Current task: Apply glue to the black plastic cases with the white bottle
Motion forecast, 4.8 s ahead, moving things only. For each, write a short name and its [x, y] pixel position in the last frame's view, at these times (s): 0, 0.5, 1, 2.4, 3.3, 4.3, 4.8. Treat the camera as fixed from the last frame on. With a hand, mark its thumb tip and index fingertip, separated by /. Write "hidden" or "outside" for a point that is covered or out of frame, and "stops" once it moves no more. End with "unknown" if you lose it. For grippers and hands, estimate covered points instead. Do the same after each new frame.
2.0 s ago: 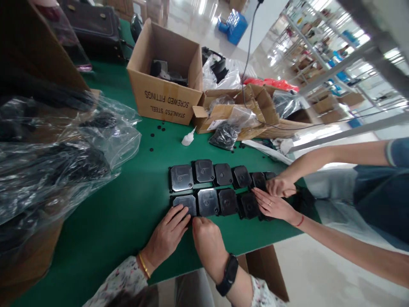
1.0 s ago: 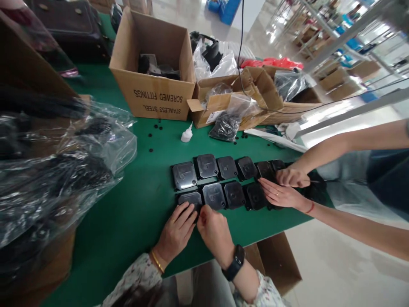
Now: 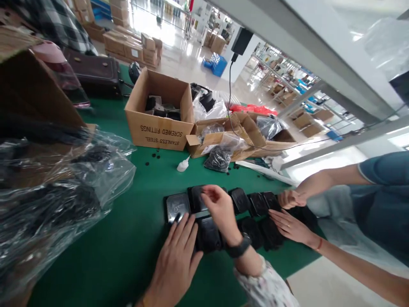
small black rubber pad: [203, 192] hidden hidden hidden hidden [207, 208] [207, 208]
small black rubber pad: [147, 164] [147, 164] [147, 164] [147, 164] [147, 164] [218, 244] [217, 243]
left hand: [196, 247]/[199, 224] [203, 228]/[209, 210] [203, 228]/[208, 208] [209, 232]/[206, 208] [208, 230]/[205, 212] [211, 252]/[216, 241] [212, 251]/[216, 242]
right hand: [198, 192]/[196, 190] [211, 211]/[209, 216] [213, 209]/[208, 211] [215, 214]/[209, 218] [179, 186]/[176, 187] [223, 248]/[218, 250] [222, 247]/[219, 248]

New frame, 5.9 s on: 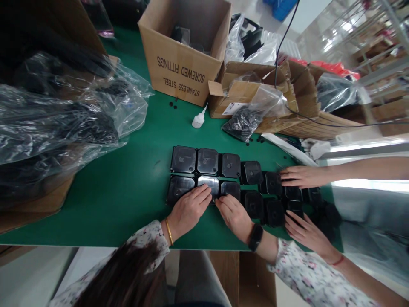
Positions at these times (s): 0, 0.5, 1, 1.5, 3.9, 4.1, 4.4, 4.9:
left hand: [208, 203]/[214, 197] [209, 202]/[214, 196] [205, 204]/[212, 198] [234, 193]/[238, 175] unknown
right hand: [219, 205]/[214, 203] [181, 131]/[175, 127] [176, 136]/[172, 137] [244, 177]/[238, 175] [176, 122]/[173, 122] [221, 152]/[220, 152] [249, 208]/[245, 209] [242, 207]/[239, 209]

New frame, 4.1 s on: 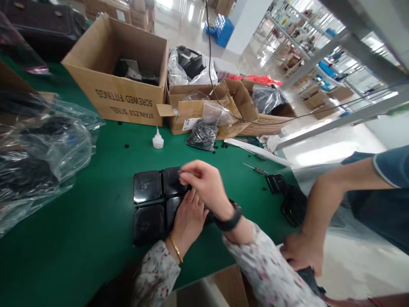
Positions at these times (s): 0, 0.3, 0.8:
right hand: [177, 173]/[178, 173] [222, 220]/[219, 222] [217, 221]/[216, 224]

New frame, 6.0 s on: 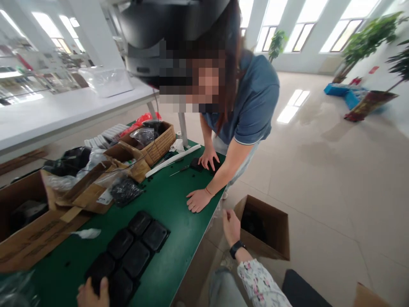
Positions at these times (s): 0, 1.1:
group of six black plastic cases: [128, 252] [149, 231]
left hand: [104, 275]/[91, 278] [146, 238]/[142, 225]
right hand: [223, 210]/[222, 214] [150, 227]/[150, 210]

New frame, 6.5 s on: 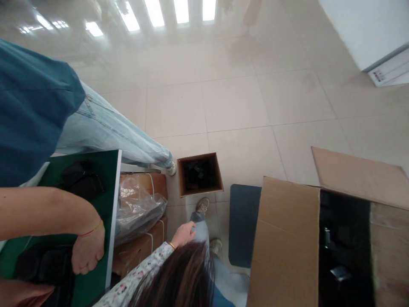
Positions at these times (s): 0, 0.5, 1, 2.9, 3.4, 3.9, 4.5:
stack of black plastic cases: hidden hidden hidden [315, 306] outside outside outside
left hand: [193, 230]/[195, 230] [216, 243]/[213, 237] outside unknown

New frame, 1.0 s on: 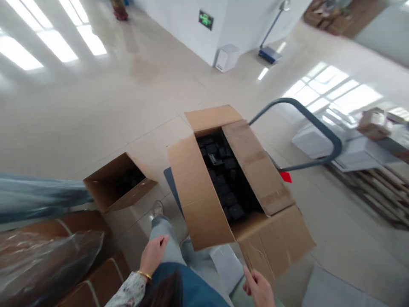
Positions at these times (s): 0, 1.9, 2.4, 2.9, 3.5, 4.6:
stack of black plastic cases: hidden [234, 207] [236, 209] [238, 207] [255, 213] hidden
stack of black plastic cases: hidden hidden hidden hidden [235, 204] [245, 207]
right hand: [242, 269]/[250, 290] [233, 199]/[234, 197] [235, 201]/[237, 204] [238, 202]/[240, 204] [259, 203]/[253, 209] unknown

